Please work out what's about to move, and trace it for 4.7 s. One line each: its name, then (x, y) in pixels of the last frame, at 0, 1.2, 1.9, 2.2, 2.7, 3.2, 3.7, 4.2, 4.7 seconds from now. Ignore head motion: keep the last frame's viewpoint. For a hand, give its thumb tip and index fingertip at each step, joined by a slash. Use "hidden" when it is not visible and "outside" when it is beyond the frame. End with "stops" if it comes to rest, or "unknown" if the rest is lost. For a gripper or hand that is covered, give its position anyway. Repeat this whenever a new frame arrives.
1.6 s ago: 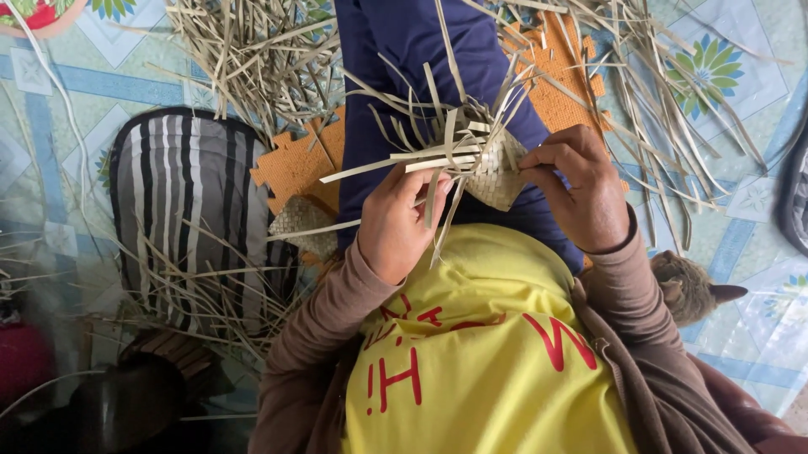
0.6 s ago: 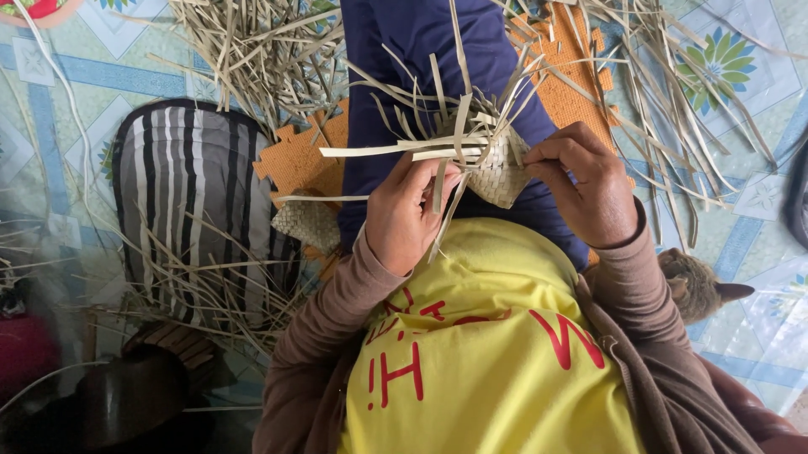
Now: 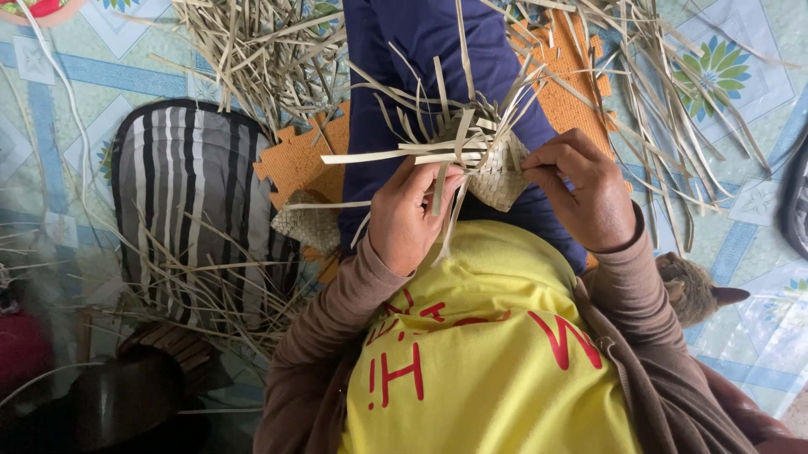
left hand: (466, 173)/(461, 168) (456, 167)/(483, 161) (476, 164)/(431, 161) (485, 164)/(413, 139) (483, 175)/(459, 183) (479, 171)/(469, 172) (477, 181)/(470, 169) (480, 187)/(475, 182) (474, 188)/(473, 181)
right hand: (524, 165)/(526, 157) (515, 169)/(514, 161) (521, 165)/(526, 160) (523, 166)/(529, 161) (524, 160)/(525, 154) (541, 162)/(521, 165) (558, 164)/(531, 167) (581, 164)/(555, 170) (591, 167)/(589, 165)

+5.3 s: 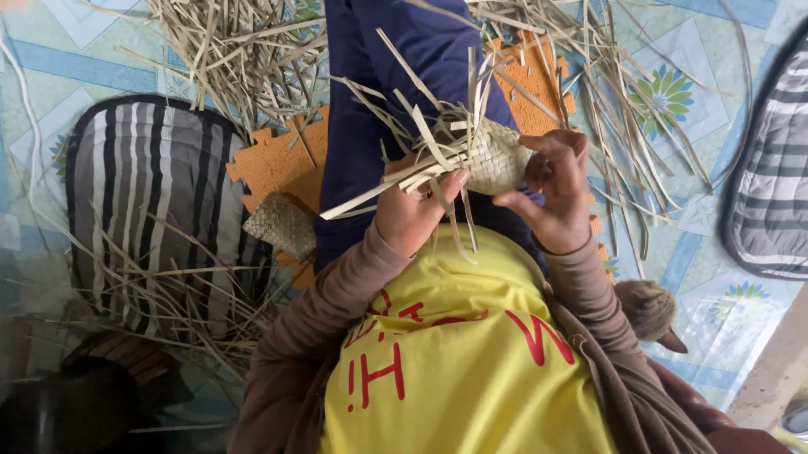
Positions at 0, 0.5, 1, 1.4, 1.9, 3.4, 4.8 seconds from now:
half-woven palm leaf pouch with loose ends: (487, 155) (483, 148) (490, 145) (491, 143) (487, 142) (498, 141) (496, 126)
left hand: (468, 172)/(456, 160) (464, 176)/(474, 159) (445, 175)/(428, 170) (450, 190)/(433, 150) (435, 170)/(423, 145) (427, 157)/(429, 147) (452, 148)/(438, 159)
right hand: (493, 199)/(526, 138) (485, 180)/(516, 133) (492, 169)/(534, 112) (493, 163)/(526, 111) (489, 166)/(519, 112) (565, 134)/(573, 114) (478, 154)/(541, 69)

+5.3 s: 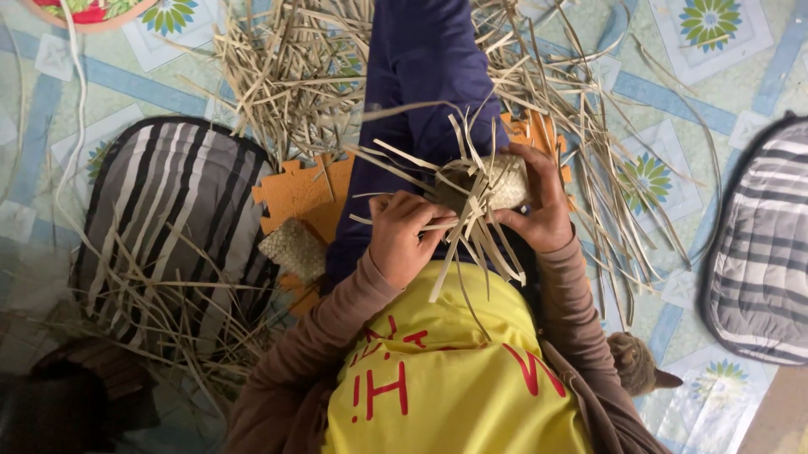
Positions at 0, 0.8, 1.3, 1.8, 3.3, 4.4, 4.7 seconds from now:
dried palm strip: hidden hidden hidden hidden hidden (190, 28) (221, 3)
left hand: (453, 214)/(451, 215) (286, 145)/(284, 139) (254, 128)/(255, 131) (257, 93)/(253, 91) (221, 71)/(199, 50) (236, 50)/(231, 53) (244, 32)/(247, 27)
right hand: (478, 220)/(515, 147) (501, 209)/(505, 151) (565, 152)/(551, 143) (551, 112)/(550, 116) (530, 99)/(524, 79) (501, 97)/(495, 82) (522, 106)/(516, 88)

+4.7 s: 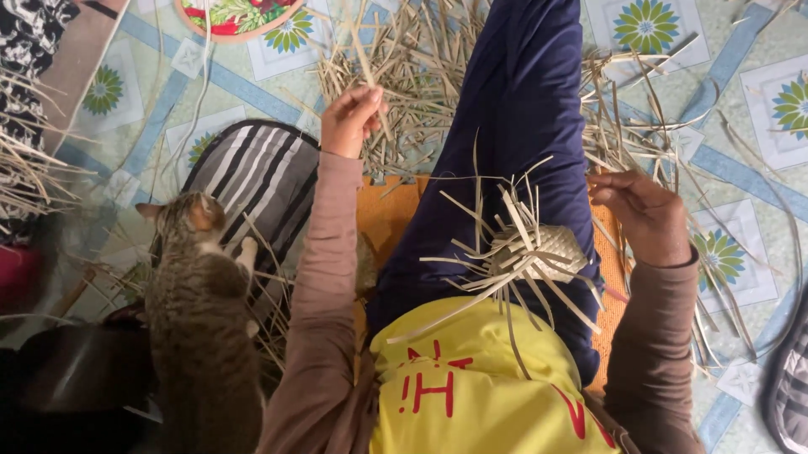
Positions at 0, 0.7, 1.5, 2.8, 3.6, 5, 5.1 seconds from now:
dried palm strip: hidden hidden (352, 67) (311, 144) (465, 118) hidden hidden
left hand: (377, 96)/(380, 92) (449, 94)/(429, 88) (349, 72)/(341, 65) (314, 155)/(326, 146) (496, 138)/(489, 134) (409, 100)/(401, 104) (416, 79)/(408, 82)
right hand: (599, 196)/(597, 180) (571, 215)/(571, 209) (583, 212)/(580, 205) (575, 199)/(575, 194) (498, 165)/(501, 154) (541, 154)/(536, 154) (540, 151)/(535, 151)

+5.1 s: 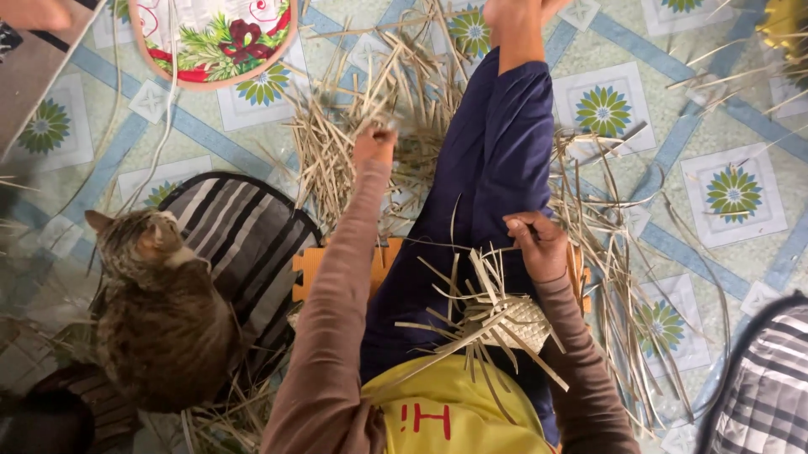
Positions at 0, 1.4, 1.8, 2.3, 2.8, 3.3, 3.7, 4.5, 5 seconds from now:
half-woven palm leaf pouch with loose ends: (511, 322) (511, 322) (511, 322) (511, 322) (511, 322) (511, 322) (511, 322) (487, 283) (487, 280)
long dried palm strip: (379, 111) (420, 179) (460, 196) (451, 167) (473, 177) (469, 196) (556, 317) (467, 302) (448, 338)
left hand: (398, 134)/(389, 136) (391, 152)/(383, 154) (446, 183)/(447, 181) (500, 199)/(502, 188) (468, 174)/(465, 156) (430, 167)/(423, 142) (556, 315)/(559, 321) (455, 284)/(456, 275) (459, 281)/(459, 278)
right hand: (512, 218)/(507, 217) (489, 220)/(489, 224) (485, 207)/(487, 200) (509, 202)/(511, 192) (534, 233)/(538, 233) (542, 250)/(540, 249) (548, 319)/(545, 308) (486, 325)/(485, 317) (483, 307)/(478, 302)

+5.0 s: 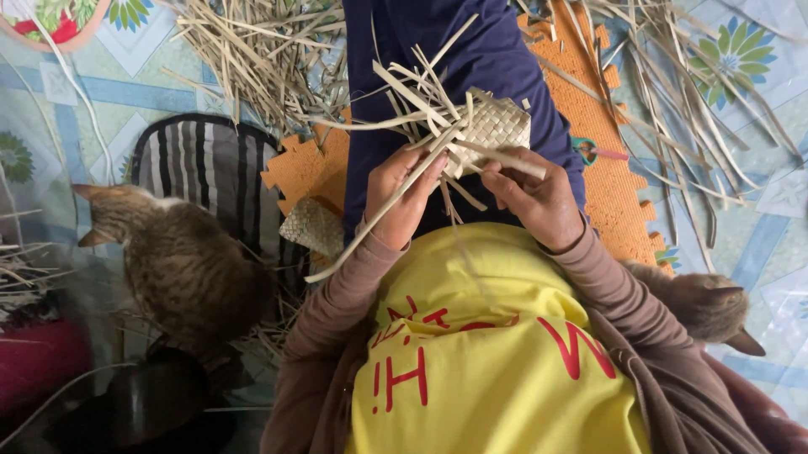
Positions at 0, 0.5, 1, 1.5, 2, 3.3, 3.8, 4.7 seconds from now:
half-woven palm leaf pouch with loose ends: (486, 131) (487, 130) (469, 129) stops
green-handled scissors: (582, 149) (582, 149) (582, 149) (582, 149) (581, 129) (548, 266) (560, 261) (585, 172)
long dried palm strip: (457, 227) (462, 244) (500, 273) (479, 330) (549, 322) (511, 310) (534, 306) (512, 306)
left hand: (443, 158)/(444, 152) (452, 167)/(429, 154) (487, 268)/(491, 261) (377, 317)/(387, 297) (464, 290)/(460, 272) (515, 238)/(525, 199) (544, 231)/(564, 185) (538, 228)/(561, 176)
right hand: (489, 172)/(482, 166) (493, 183)/(493, 186) (499, 266)/(501, 265) (586, 137)/(588, 129) (601, 131)/(602, 128) (544, 276)/(540, 223) (549, 273)/(546, 230) (578, 175)/(594, 158)

